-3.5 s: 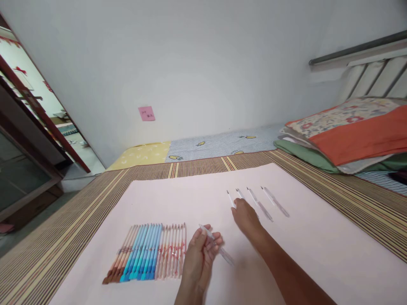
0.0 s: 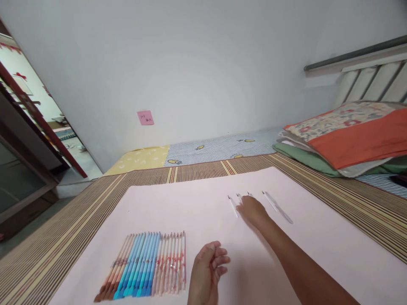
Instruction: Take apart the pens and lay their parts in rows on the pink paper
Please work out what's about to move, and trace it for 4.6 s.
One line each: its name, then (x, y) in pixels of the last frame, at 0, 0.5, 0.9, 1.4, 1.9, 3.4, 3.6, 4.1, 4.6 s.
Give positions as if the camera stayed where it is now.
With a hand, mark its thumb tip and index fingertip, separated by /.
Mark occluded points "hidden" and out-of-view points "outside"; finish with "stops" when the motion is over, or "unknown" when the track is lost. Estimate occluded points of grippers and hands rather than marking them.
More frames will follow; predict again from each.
frosted pen front barrel: (271, 199) (271, 199) (271, 199) hidden hidden (198, 225) (195, 226) stops
left hand: (215, 243)/(218, 245) (216, 244)/(220, 245) (216, 243)/(220, 244) (216, 243)/(221, 245) (215, 243)/(220, 244) (188, 229)/(185, 226) (189, 230)/(184, 227) (189, 230)/(184, 226) (193, 229)/(196, 231)
right hand: (239, 207)/(242, 208) (246, 221)/(247, 221) (248, 215)/(249, 217) (263, 205)/(263, 208) (265, 201)/(262, 201) (207, 222)/(205, 220) (206, 223)/(204, 224) (203, 224)/(204, 238) (196, 240)/(202, 252)

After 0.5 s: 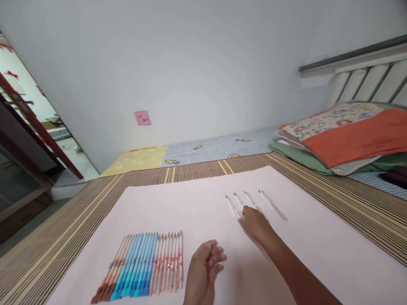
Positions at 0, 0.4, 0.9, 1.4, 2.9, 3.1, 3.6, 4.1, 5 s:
frosted pen front barrel: (266, 197) (266, 197) hidden hidden (194, 224) (192, 225) (189, 226) (190, 227) (205, 226)
left hand: (212, 242)/(216, 243) (212, 241)/(216, 243) (213, 242)/(217, 243) (211, 241)/(216, 243) (184, 228)/(182, 225) (185, 229)/(180, 226) (185, 229)/(180, 226) (189, 228)/(192, 230) (203, 230)/(204, 230)
right hand: (242, 219)/(243, 219) (244, 214)/(245, 215) (259, 203)/(259, 206) (260, 200)/(258, 199) (202, 221)/(201, 219) (202, 222)/(200, 223) (198, 223)/(200, 237) (192, 238)/(198, 250) (202, 226)/(201, 226)

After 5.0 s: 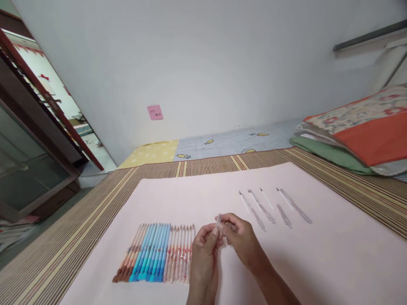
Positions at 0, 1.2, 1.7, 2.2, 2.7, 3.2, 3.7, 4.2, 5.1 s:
frosted pen front barrel: (219, 222) hidden hidden (233, 194) (207, 212) (209, 211) (256, 184) (261, 189) (270, 197)
left hand: (219, 227)/(219, 227) (253, 252)/(254, 256) (226, 232)/(230, 239) (216, 225)/(218, 225) (209, 224)/(211, 220) (211, 225)/(212, 223) (207, 222)/(209, 221) (207, 221)/(210, 222) (211, 221)/(214, 222)
right hand: (217, 223)/(215, 222) (273, 192)/(272, 192) (256, 198)/(258, 198) (237, 201)/(238, 204) (207, 219)/(211, 224) (208, 218)/(211, 222) (255, 188)/(256, 188) (254, 194)/(258, 191) unknown

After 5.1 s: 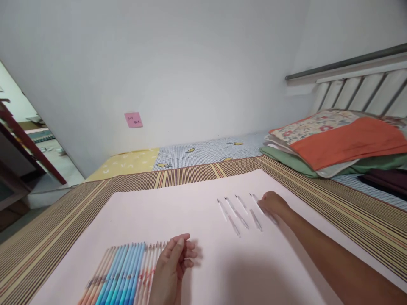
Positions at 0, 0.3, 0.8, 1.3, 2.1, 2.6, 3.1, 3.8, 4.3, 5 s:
frosted pen front barrel: hidden (256, 194) (231, 197) (208, 204) (257, 195) (258, 197) (258, 200) (257, 204) stops
left hand: (184, 237)/(189, 238) (185, 238)/(189, 237) (184, 238)/(187, 238) (180, 238)/(184, 239) (183, 238)/(187, 237) (185, 237)/(189, 236) (174, 235)/(178, 234) (77, 285)/(60, 299) (76, 288)/(67, 285) (89, 284)/(84, 280)

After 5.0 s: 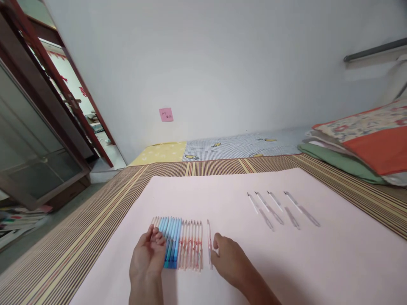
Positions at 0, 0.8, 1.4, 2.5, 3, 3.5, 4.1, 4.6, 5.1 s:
pink patterned pen barrel: (210, 245) (221, 236) (223, 232) (219, 228) (222, 227) stops
right hand: (216, 252)/(215, 252) (232, 244)/(228, 241) (231, 230)/(233, 239) (222, 229)/(223, 243) (224, 224)/(221, 238) (224, 226)/(225, 240) (223, 228)/(229, 241) (222, 227)/(229, 241) (224, 225)/(234, 238)

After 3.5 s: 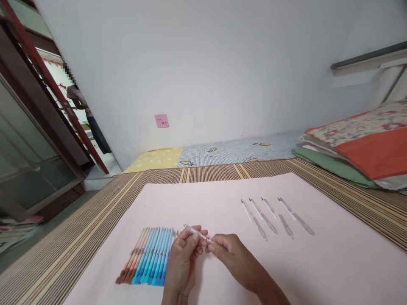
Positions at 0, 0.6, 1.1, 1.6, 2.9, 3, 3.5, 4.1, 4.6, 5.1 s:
pink patterned pen barrel: (209, 241) (209, 241) (209, 241) (212, 239) (219, 236) (220, 236) (228, 226) (226, 236) (225, 245) (225, 246)
translucent pink pen front barrel: hidden hidden hidden hidden (178, 229) (178, 229) (179, 230) (188, 227) (188, 225) (184, 226)
white pen refill: hidden hidden hidden hidden (196, 232) (196, 232) (195, 231) (203, 238) (202, 239) (203, 241)
left hand: (199, 232)/(199, 228) (197, 230)/(197, 236) (199, 230)/(199, 239) (201, 231)/(199, 230) (185, 226)/(185, 232) (184, 226)/(184, 231) (182, 231)/(181, 230) (195, 228)/(193, 229) (195, 227)/(194, 226) (190, 227)/(189, 225)
right hand: (207, 243)/(209, 257) (208, 244)/(214, 258) (206, 243)/(215, 258) (209, 240)/(220, 254) (220, 236)/(220, 245) (221, 235)/(223, 245) (230, 228)/(229, 233) (215, 236)/(218, 247) (212, 246)/(216, 254) (214, 251)/(218, 256)

